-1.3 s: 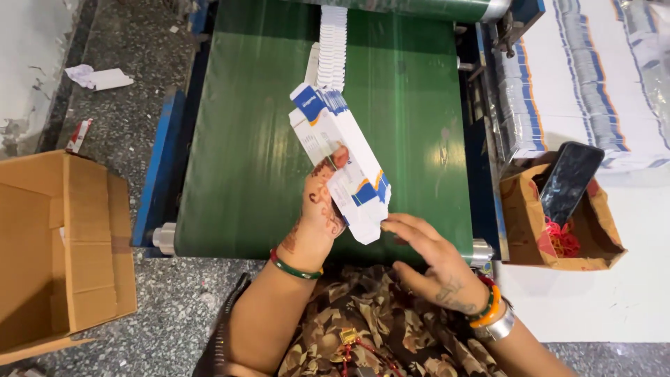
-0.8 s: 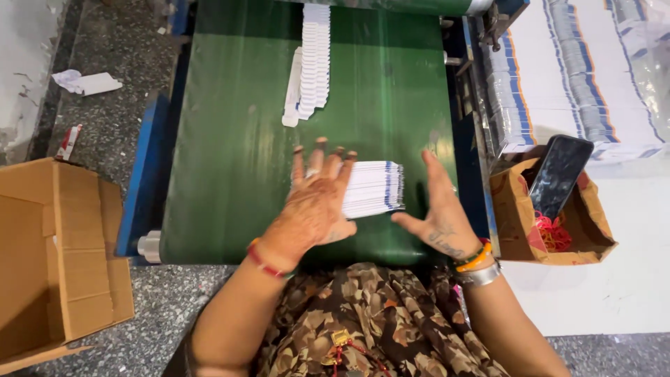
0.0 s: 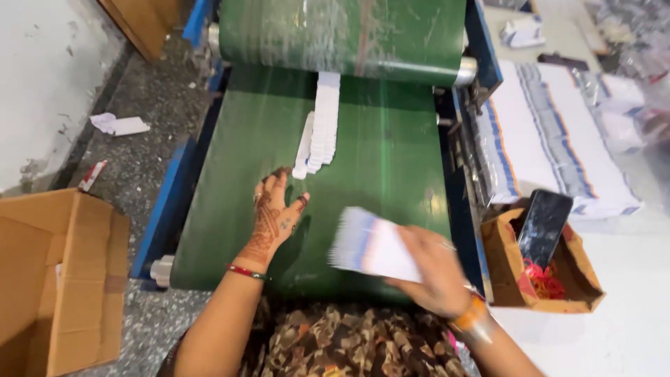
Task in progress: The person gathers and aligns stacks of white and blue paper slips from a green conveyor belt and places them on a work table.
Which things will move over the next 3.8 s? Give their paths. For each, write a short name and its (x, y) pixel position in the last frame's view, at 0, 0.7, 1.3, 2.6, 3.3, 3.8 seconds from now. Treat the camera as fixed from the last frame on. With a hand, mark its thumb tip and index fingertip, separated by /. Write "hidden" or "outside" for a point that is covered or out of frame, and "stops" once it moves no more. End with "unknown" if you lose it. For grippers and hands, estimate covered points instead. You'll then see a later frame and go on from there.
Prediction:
stack of white and blue paper slips: (377, 247) (666, 337) (666, 337) (666, 337) hidden hidden
overlapping bunch of white paper slips: (322, 124) (322, 124) (322, 124) (322, 124) (317, 138) (321, 108)
red rubber band: hidden hidden (532, 276) (339, 261) hidden hidden
left hand: (309, 200)/(291, 170) (318, 200)/(295, 169) (315, 209)/(294, 180) (323, 255)/(318, 249) (301, 186)/(306, 180) (323, 127)/(311, 123)
right hand: (395, 281)/(406, 226) (618, 294)/(632, 293) (537, 275)/(540, 275) (370, 277)/(370, 284) (342, 174)/(328, 175) (328, 131)/(326, 125)

